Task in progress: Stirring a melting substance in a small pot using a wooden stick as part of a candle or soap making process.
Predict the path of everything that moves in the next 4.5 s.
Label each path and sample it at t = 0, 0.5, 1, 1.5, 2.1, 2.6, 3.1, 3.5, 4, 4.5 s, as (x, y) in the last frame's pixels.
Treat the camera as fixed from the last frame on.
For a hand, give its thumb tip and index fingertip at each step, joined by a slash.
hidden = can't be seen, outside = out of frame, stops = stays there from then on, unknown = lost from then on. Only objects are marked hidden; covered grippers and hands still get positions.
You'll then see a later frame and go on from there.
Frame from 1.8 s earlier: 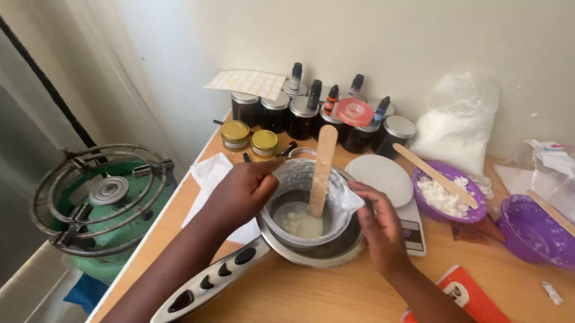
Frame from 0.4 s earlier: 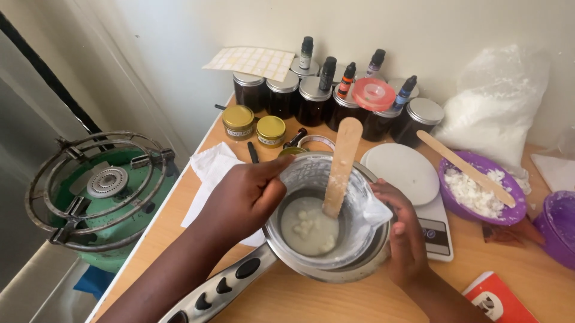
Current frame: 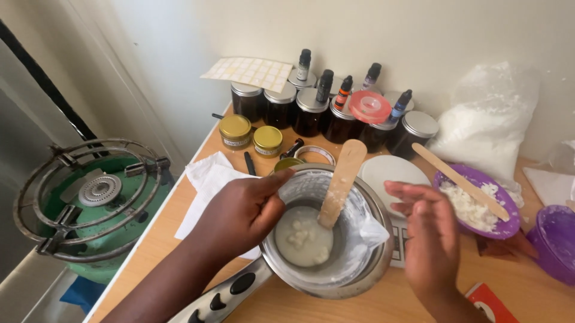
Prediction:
wooden stirring stick: (341, 184) (327, 198) (352, 212) (354, 208) (327, 222) (354, 205) (363, 205) (376, 197) (336, 216) (366, 204)
left hand: (276, 198)/(293, 173) (278, 204)/(295, 173) (276, 207)/(297, 175) (279, 209)/(296, 172) (280, 208)/(297, 173) (268, 190)/(287, 166) (278, 196)/(287, 176) (276, 198)/(288, 176) (278, 205)/(290, 177) (277, 206)/(291, 179)
right hand: (419, 207)/(402, 195) (320, 189)/(331, 203) (361, 202)/(344, 199) (368, 204)/(356, 197) (331, 223)/(314, 214) (363, 204)/(345, 193) (377, 199)/(359, 189) (402, 185)/(387, 184) (354, 207)/(335, 203) (380, 191)/(358, 191)

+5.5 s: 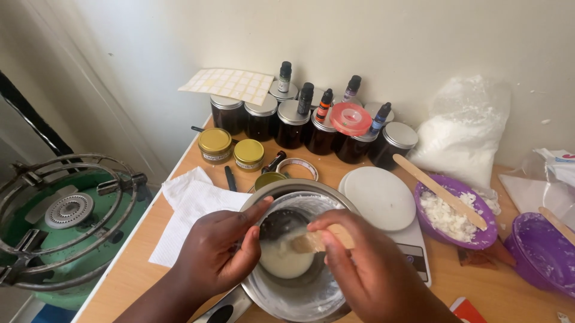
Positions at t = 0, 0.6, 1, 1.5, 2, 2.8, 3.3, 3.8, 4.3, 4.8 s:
wooden stirring stick: (321, 240) (319, 241) (301, 250) (303, 251) (310, 250) (330, 238) (325, 238) (326, 250) (339, 237) (331, 246)
right hand: (329, 237)/(311, 228) (329, 238)/(313, 230) (313, 251)/(296, 238) (315, 255)/(294, 242) (320, 253)/(300, 244) (340, 230)/(321, 229) (343, 232)/(327, 224) (336, 234)/(319, 242) (350, 232)/(331, 227) (341, 240)/(320, 236)

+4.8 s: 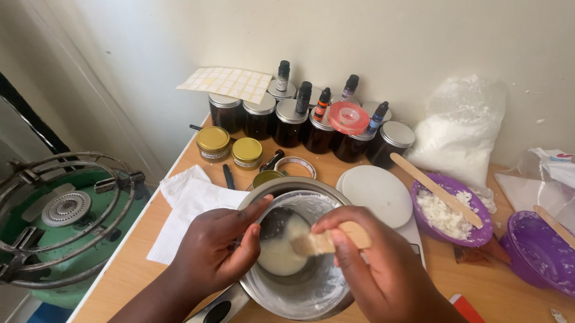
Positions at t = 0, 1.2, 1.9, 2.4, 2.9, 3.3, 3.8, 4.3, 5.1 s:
clear plastic measuring jug: (297, 250) (295, 239) (291, 223) (291, 223) (290, 223) (294, 220) (296, 221) (300, 226) (297, 221)
wooden stirring stick: (329, 241) (334, 230) (340, 215) (333, 186) stops
left hand: (257, 229)/(269, 197) (250, 207)/(255, 227) (239, 190)/(254, 193) (235, 190)/(257, 188) (234, 189)/(255, 189) (241, 192)/(263, 191) (243, 195)/(254, 179) (257, 207)/(259, 182) (249, 198)/(255, 182)
right hand: (338, 236)/(318, 233) (342, 229)/(318, 220) (348, 219)/(342, 205) (335, 262)/(338, 265) (345, 260)/(346, 267) (342, 258)/(345, 264) (366, 223)/(356, 225) (376, 184)/(377, 185) (369, 165)/(365, 137)

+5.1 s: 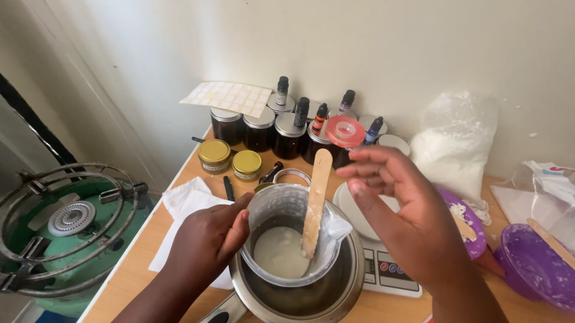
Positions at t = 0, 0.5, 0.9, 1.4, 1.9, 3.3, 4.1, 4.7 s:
clear plastic measuring jug: (291, 236) (294, 249) (294, 255) (289, 257) (297, 256) stops
wooden stirring stick: (316, 204) (316, 204) (316, 204) (265, 223) (267, 253) (295, 243) (300, 218) (306, 213)
left hand: (245, 214)/(251, 197) (250, 225)/(263, 202) (250, 228)/(266, 204) (258, 237)/(250, 242) (264, 273)/(271, 213) (260, 246)/(263, 207) stops
right hand: (356, 187)/(353, 160) (367, 179)/(362, 167) (325, 212)/(322, 178) (273, 257)/(270, 194) (260, 276)/(247, 229) (296, 240)/(287, 243) (307, 222)/(293, 219) (312, 233)/(292, 219)

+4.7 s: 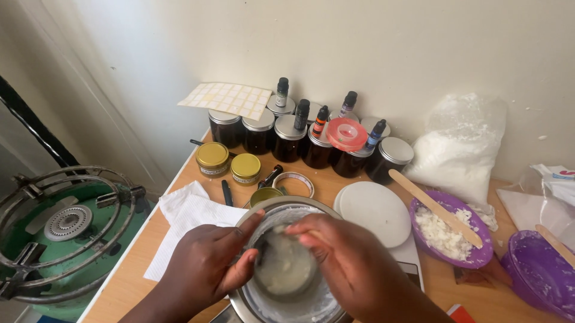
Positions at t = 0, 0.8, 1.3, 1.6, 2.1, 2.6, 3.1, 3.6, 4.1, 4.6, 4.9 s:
wooden stirring stick: (304, 234) (296, 260) (320, 239) (319, 248) (315, 241) (306, 266) (293, 268) (319, 240) (322, 233) (318, 237) (321, 238)
right hand: (312, 248)/(291, 233) (294, 261)/(280, 260) (318, 231)/(311, 227) (317, 237)/(310, 240) (319, 238)/(304, 236) (302, 256)/(295, 259) (296, 256)/(288, 257) (334, 232)/(325, 224) (328, 225)/(323, 219) (325, 234)/(312, 231) (328, 233)/(317, 233)

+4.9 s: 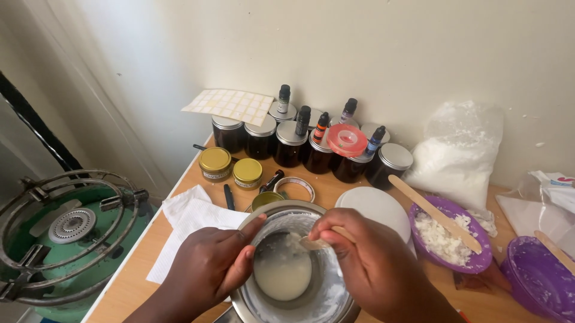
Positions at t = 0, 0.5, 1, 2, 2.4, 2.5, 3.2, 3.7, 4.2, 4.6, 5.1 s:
wooden stirring stick: (322, 240) (291, 239) (299, 260) (318, 239) (320, 243) (324, 241) (300, 245) (320, 247) (296, 266) (305, 246) (310, 262)
right hand: (329, 234)/(318, 235) (314, 251)/(291, 245) (302, 245)/(295, 250) (324, 236)/(309, 234) (326, 239)/(313, 238) (335, 238)/(320, 238) (308, 234)/(298, 233) (319, 241)/(311, 234) (296, 261)/(287, 265) (314, 242)/(297, 241) (307, 248)/(302, 253)

